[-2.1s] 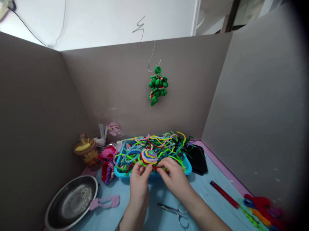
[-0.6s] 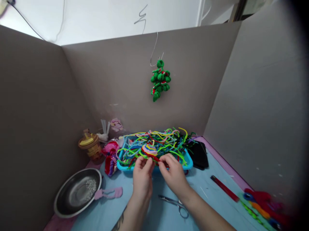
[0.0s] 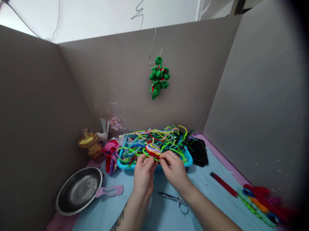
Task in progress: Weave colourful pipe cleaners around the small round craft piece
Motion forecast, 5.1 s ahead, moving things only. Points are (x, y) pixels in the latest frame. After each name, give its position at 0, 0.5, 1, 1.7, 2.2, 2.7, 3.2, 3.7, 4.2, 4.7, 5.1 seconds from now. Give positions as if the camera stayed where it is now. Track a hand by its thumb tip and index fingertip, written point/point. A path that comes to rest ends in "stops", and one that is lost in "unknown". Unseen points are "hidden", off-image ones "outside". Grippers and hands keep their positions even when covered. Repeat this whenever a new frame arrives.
round multicoloured pipe cleaner craft piece: (153, 151) (152, 152) (151, 152) (155, 154) (151, 152) (159, 155) (164, 158) (159, 153) (156, 152) (152, 150) (150, 149)
left hand: (154, 157)/(148, 155) (155, 158)/(150, 157) (156, 157)/(153, 160) (158, 158)/(154, 160) (154, 157)/(147, 156) (162, 162)/(156, 159) (166, 164)/(161, 160) (159, 158)/(156, 157) (156, 158)/(150, 154) (149, 154)/(143, 149) (149, 154)/(142, 149)
right hand: (162, 159)/(159, 161) (160, 160)/(159, 161) (160, 159)/(157, 162) (162, 158)/(160, 162) (158, 165)/(151, 159) (163, 158)/(160, 160) (172, 152)/(170, 155) (164, 156)/(163, 159) (160, 163)/(159, 165) (162, 162)/(162, 162) (154, 166)/(154, 166)

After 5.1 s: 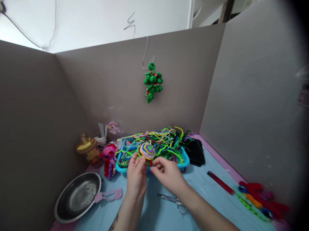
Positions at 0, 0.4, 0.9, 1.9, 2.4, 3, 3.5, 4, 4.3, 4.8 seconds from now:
left hand: (146, 157)/(140, 152) (145, 157)/(138, 154) (147, 156)/(148, 155) (151, 158)/(148, 155) (149, 157)/(147, 154) (149, 158)/(145, 158) (152, 161)/(149, 159) (152, 162)/(148, 157) (155, 162)/(151, 158) (149, 158)/(148, 157)
right hand: (151, 168)/(152, 168) (153, 166)/(151, 168) (155, 161)/(153, 162) (154, 161)/(155, 162) (156, 162)/(154, 162) (155, 161)/(152, 162) (153, 161)/(151, 159) (155, 161)/(153, 158) (156, 160)/(154, 158) (158, 159)/(158, 160)

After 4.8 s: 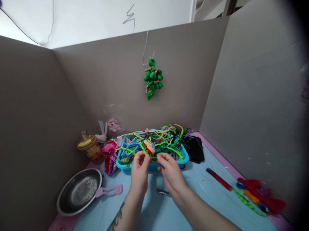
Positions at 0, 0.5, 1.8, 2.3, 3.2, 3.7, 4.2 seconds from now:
round multicoloured pipe cleaner craft piece: (149, 148) (156, 150) (155, 160) (156, 164) (158, 171) (161, 171) (161, 171)
left hand: (149, 155)/(148, 154) (150, 156)/(149, 152) (156, 160)/(149, 145) (160, 165)/(150, 144) (155, 163)/(150, 144) (157, 168)/(157, 150) (158, 169)/(155, 149)
right hand: (157, 156)/(158, 157) (158, 155)/(158, 143) (158, 157)/(161, 156) (159, 163)/(160, 164) (159, 169)/(162, 171) (161, 170)/(164, 172) (162, 170)/(164, 171)

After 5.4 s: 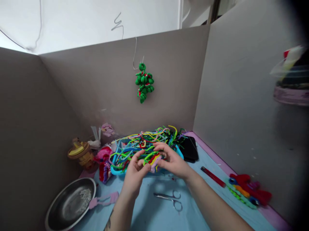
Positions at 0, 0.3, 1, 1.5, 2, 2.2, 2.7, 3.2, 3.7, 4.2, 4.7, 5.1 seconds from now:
round multicoloured pipe cleaner craft piece: (154, 162) (152, 164) (152, 166) (150, 154) (150, 154) (150, 156) (154, 158) (153, 157) (145, 158) (143, 156) (145, 153) (148, 154)
left hand: (151, 163)/(145, 151) (152, 164)/(148, 154) (152, 168)/(150, 156) (149, 161)/(146, 156) (150, 162)/(147, 156) (151, 163)/(149, 158) (155, 166)/(155, 162) (155, 167)/(153, 159) (145, 159)/(145, 159) (142, 158)/(141, 156) (149, 161)/(144, 159) (150, 162)/(146, 162)
right hand: (156, 161)/(154, 151) (153, 169)/(151, 166) (152, 174)/(151, 165) (152, 162)/(152, 146) (151, 161)/(151, 148) (153, 158)/(153, 145) (158, 154)/(155, 151) (154, 162)/(151, 163) (153, 170)/(146, 169) (153, 158)/(153, 159) (153, 161)/(150, 162) (154, 160)/(152, 163)

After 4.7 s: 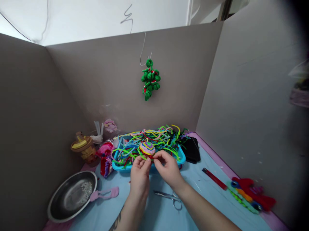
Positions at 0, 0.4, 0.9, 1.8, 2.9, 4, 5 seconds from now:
left hand: (151, 158)/(147, 156) (152, 160)/(148, 159) (153, 160)/(149, 156) (150, 158)/(147, 156) (146, 157)/(146, 154) (149, 158)/(140, 154) (147, 158)/(138, 156)
right hand: (155, 159)/(153, 160) (156, 158)/(154, 161) (154, 156)/(154, 159) (153, 158)/(157, 157) (158, 154)/(162, 152) (153, 156)/(158, 148) (152, 158)/(158, 149)

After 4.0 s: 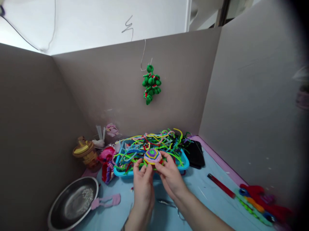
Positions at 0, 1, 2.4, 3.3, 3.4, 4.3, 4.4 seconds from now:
round multicoloured pipe cleaner craft piece: (153, 157) (152, 158) (154, 166) (151, 163) (148, 161) (151, 164) (151, 164)
left hand: (152, 164)/(142, 160) (149, 164)/(140, 161) (146, 163)/(147, 153) (156, 167)/(149, 153) (151, 164)/(145, 152) (144, 158)/(151, 159) (145, 158)/(151, 159)
right hand: (156, 162)/(160, 153) (154, 164)/(161, 154) (161, 160)/(160, 152) (152, 171)/(154, 152) (153, 170)/(155, 152) (153, 170)/(153, 171) (152, 171)/(154, 172)

